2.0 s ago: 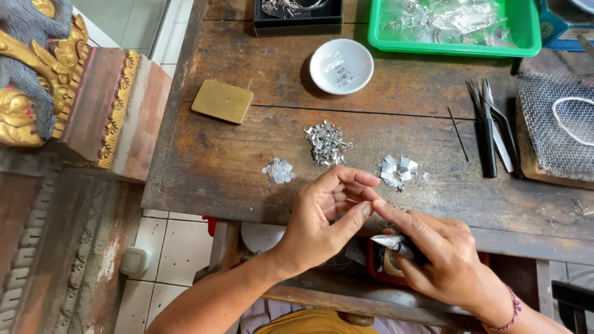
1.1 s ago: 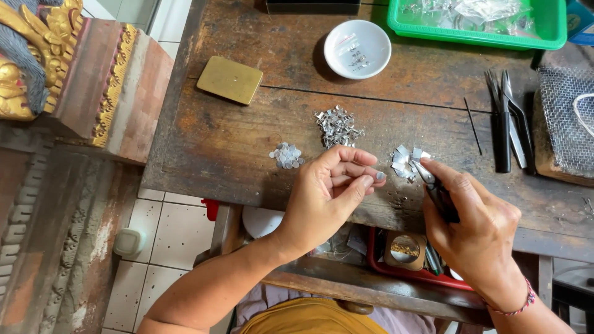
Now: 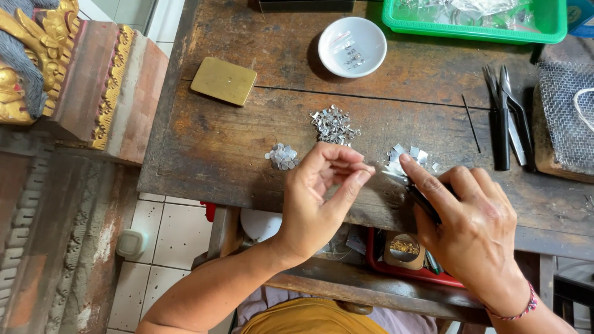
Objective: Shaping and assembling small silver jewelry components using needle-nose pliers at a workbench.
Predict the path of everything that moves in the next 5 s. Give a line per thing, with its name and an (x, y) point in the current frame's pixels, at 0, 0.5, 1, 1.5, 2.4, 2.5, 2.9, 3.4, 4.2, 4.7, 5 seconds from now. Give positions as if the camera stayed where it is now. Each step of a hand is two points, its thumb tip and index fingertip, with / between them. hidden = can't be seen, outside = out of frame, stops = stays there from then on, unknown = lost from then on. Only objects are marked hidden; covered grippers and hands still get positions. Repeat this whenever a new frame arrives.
black-handled metal snips: (414, 191) (423, 194) (408, 202) stops
left hand: (369, 176)/(361, 163) (365, 173)/(366, 167) (376, 186)/(366, 169) (378, 189)/(366, 169) stops
right hand: (421, 194)/(404, 159) (434, 192)/(420, 159) (419, 203)/(399, 171) (413, 203)/(397, 173) (416, 213)/(396, 181) stops

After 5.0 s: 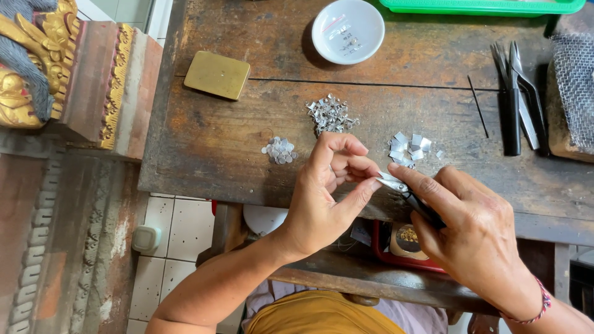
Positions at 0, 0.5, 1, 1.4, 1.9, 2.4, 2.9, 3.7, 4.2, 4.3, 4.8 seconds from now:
black-handled metal snips: (411, 196) (413, 199) (424, 188) (424, 183) (409, 194) (409, 194) (411, 199) (420, 191) (427, 183) (428, 182) (413, 190)
small rounded silver piece: (378, 177) (379, 178) (377, 167) (374, 167) (373, 173) (375, 174) (378, 177) (374, 170) (373, 166) (373, 166) (379, 170)
left hand: (377, 183)/(360, 158) (378, 184)/(360, 158) (371, 172)/(366, 150) (377, 176)/(374, 161) (374, 178)/(368, 172) (375, 180)/(368, 174) (377, 182)/(370, 174) (371, 178)/(371, 174) (368, 174)/(366, 156) (367, 175)/(363, 156) (375, 176)/(377, 170)
right hand: (420, 207)/(396, 168) (420, 212)/(397, 172) (433, 198)/(412, 159) (430, 191)/(412, 151) (415, 198)/(395, 162) (418, 200)/(395, 164) (420, 209)/(396, 170) (432, 196)/(409, 160) (436, 187)/(415, 150) (438, 186)/(419, 147) (420, 193)/(404, 161)

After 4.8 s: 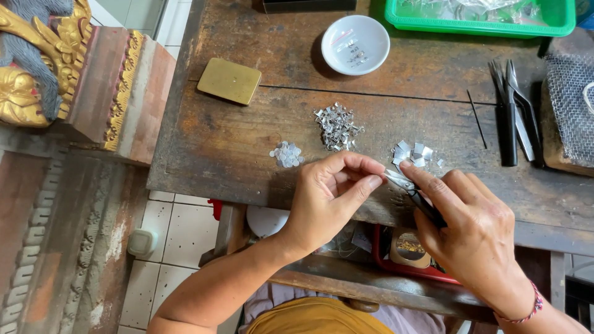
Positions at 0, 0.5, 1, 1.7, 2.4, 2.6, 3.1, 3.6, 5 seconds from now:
black-handled metal snips: (416, 195) (412, 198) (413, 199) (414, 202) (414, 203) (414, 202) (459, 174) (427, 189) (414, 195)
left hand: (380, 180)/(382, 174) (385, 187)/(372, 163) (385, 189)/(372, 164) (386, 190)/(373, 167) (385, 187)/(372, 167) (384, 187)/(372, 167) (376, 181)/(366, 157) (383, 181)/(368, 159) (383, 182)/(364, 165)
right hand: (422, 199)/(407, 167) (420, 202)/(400, 170) (419, 205)/(400, 171) (423, 212)/(402, 174) (424, 217)/(400, 177) (423, 217)/(401, 177) (463, 186)/(448, 141) (435, 189)/(412, 160) (427, 201)/(402, 168)

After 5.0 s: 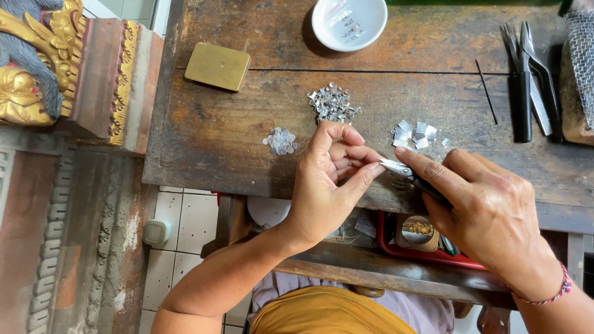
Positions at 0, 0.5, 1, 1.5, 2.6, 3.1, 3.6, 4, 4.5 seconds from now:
black-handled metal snips: (416, 178) (416, 180) (415, 179) (445, 216) hidden hidden hidden (552, 160) (524, 175)
left hand: (380, 165)/(358, 148) (379, 166)/(358, 150) (378, 166)/(357, 151) (327, 144)/(329, 144) (231, 112)/(242, 99) (221, 111)/(224, 98) (240, 109)/(244, 102) (390, 120)/(402, 113) (429, 123)/(427, 128)
right hand: (430, 184)/(402, 149) (431, 185)/(401, 152) (430, 184)/(402, 153) (433, 214)/(410, 191) (473, 250)/(469, 219) (505, 221)/(478, 209) (516, 182)/(500, 183) (518, 143)/(511, 137) (490, 148)/(506, 141)

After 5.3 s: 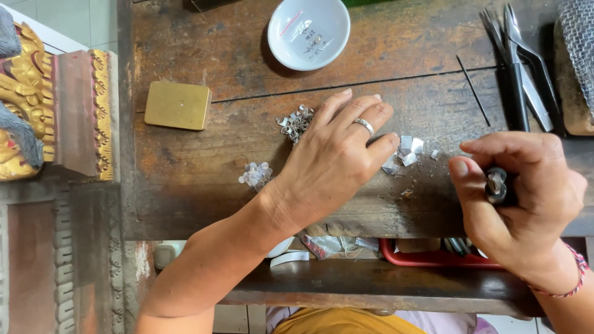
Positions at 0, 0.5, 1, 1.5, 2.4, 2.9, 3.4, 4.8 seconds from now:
black-handled metal snips: (497, 186) (515, 147) (508, 161) (502, 164) (539, 177) (571, 181) outside (422, 201)
small silver sheet square: hidden hidden (361, 195) (364, 199) (198, 225) (50, 248) (129, 164) (384, 200)
left hand: (378, 132)/(381, 145) (377, 148)/(381, 147) (367, 243)/(372, 228) (355, 211)/(362, 191) (315, 173)/(315, 184) (27, 253)/(59, 246) (129, 177)/(125, 174) (375, 200)/(380, 197)
right hand: (463, 158)/(479, 146) (460, 139)/(479, 131) (464, 148)/(481, 138) (465, 148)/(478, 143) (497, 169)/(496, 146) unknown

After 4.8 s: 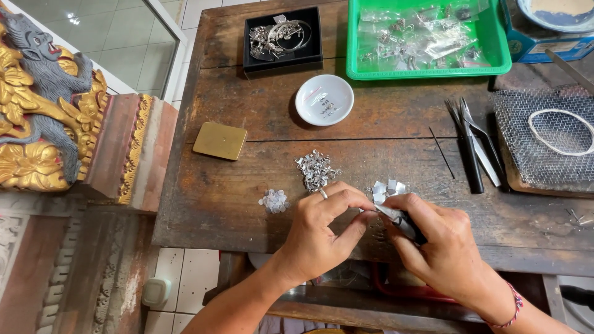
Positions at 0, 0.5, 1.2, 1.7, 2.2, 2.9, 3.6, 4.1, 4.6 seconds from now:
small silver sheet square: (374, 211) (382, 216) (379, 215) (380, 224) stops
left hand: (368, 212)/(371, 208) (377, 221)/(377, 215) (374, 217)/(372, 220) (378, 225)/(376, 227) (376, 223)/(378, 220) (373, 220)/(374, 221) (371, 226)/(369, 228) stops
right hand: (393, 225)/(389, 207) (397, 227)/(397, 214) (388, 221)/(392, 220) (388, 224)/(393, 233) (390, 226)/(389, 225) (388, 222)/(392, 220) (388, 228)/(389, 222) (391, 227)/(392, 231) (388, 226)/(388, 227)

